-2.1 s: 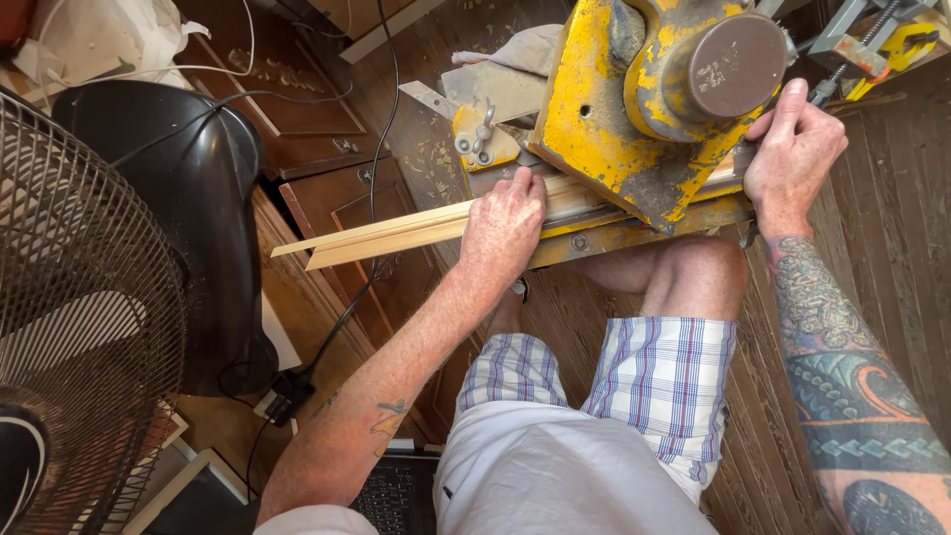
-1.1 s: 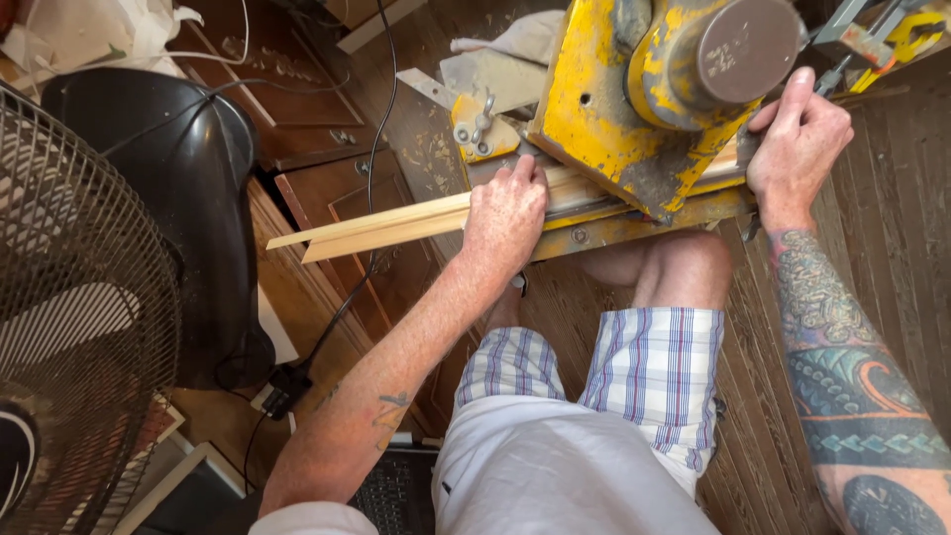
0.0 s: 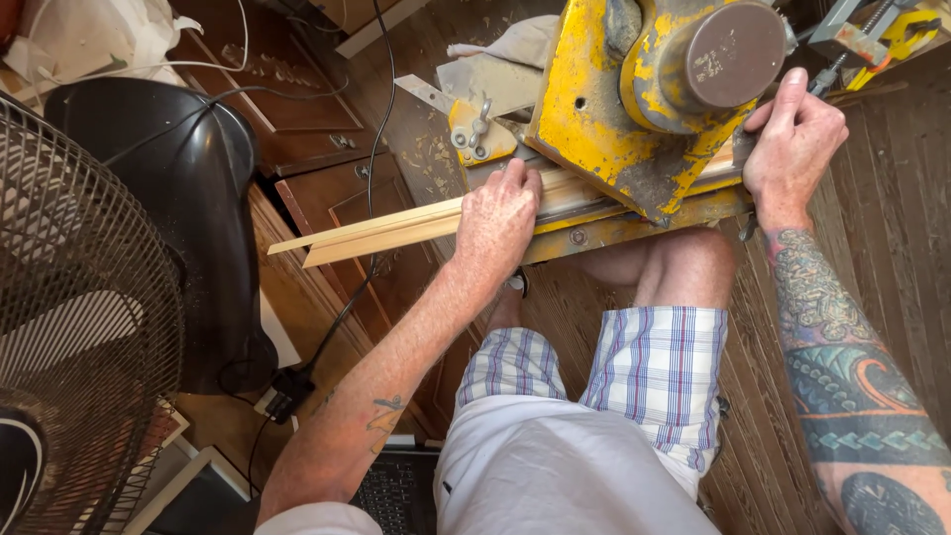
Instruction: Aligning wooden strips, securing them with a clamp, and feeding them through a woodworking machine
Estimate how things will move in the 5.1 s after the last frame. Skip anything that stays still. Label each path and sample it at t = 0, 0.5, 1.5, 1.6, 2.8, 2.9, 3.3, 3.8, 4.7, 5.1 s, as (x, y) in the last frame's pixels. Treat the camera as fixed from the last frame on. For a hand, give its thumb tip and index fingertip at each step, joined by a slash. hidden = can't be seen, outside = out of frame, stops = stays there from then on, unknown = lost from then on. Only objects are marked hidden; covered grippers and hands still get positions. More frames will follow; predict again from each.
right hand: (801, 69)/(745, 128) (800, 70)/(745, 128) (797, 70)/(744, 127) (797, 70)/(744, 126) (797, 71)/(745, 125) (796, 70)/(745, 124) (796, 70)/(745, 125) (798, 70)/(745, 127) (799, 67)/(775, 130) (600, 227)/(620, 272)

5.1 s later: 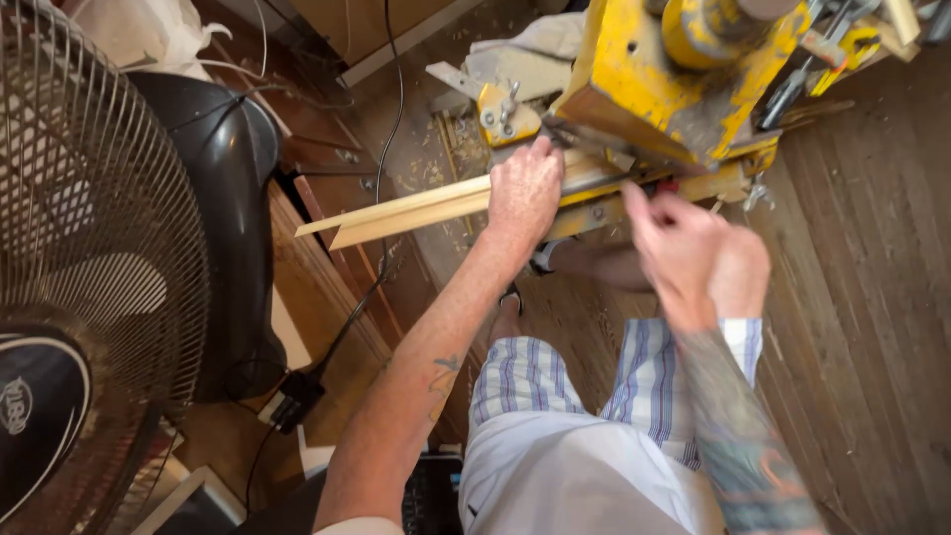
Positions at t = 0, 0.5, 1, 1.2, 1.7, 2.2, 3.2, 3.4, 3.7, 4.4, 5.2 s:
long pale wooden strips: (473, 196) (474, 196) (471, 192) (473, 192) (473, 195) (473, 192) (558, 178) stops
right hand: (632, 189)/(651, 232) (624, 166)/(623, 215) (792, 78)/(782, 87) (762, 101)/(758, 102) (777, 131)/(778, 132) (775, 132)/(780, 137) (758, 90)/(768, 130) (759, 91)/(766, 131) (760, 90)/(757, 120) (764, 90)/(744, 93) (764, 90)/(744, 93)

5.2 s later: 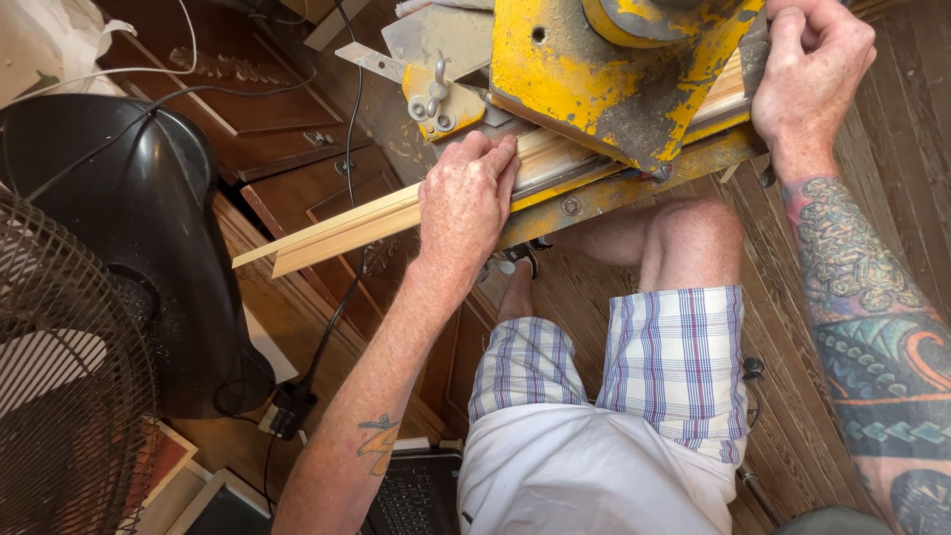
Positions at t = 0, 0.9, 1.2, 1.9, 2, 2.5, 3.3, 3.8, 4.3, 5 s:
left hand: (517, 158)/(510, 148) (519, 159)/(510, 147) (519, 161)/(511, 149) (520, 162)/(509, 148) (519, 162)/(508, 148) (520, 164)/(508, 147) (519, 161)/(509, 144) (505, 178)/(509, 140) stops
right hand: (790, 12)/(763, 19) (793, 14)/(764, 20) (795, 10)/(776, 39) (790, 14)/(763, 19) stops

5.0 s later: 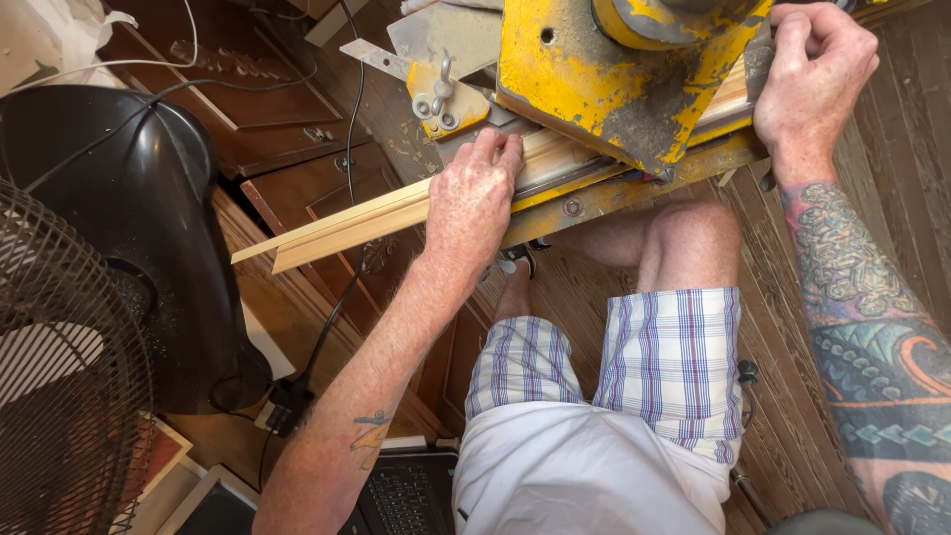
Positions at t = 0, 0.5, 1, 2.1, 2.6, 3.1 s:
left hand: (505, 178)/(509, 138) (504, 178)/(510, 138) (504, 180)/(511, 136) (511, 174)/(509, 140) (509, 170)/(507, 150) (508, 162)/(505, 166)

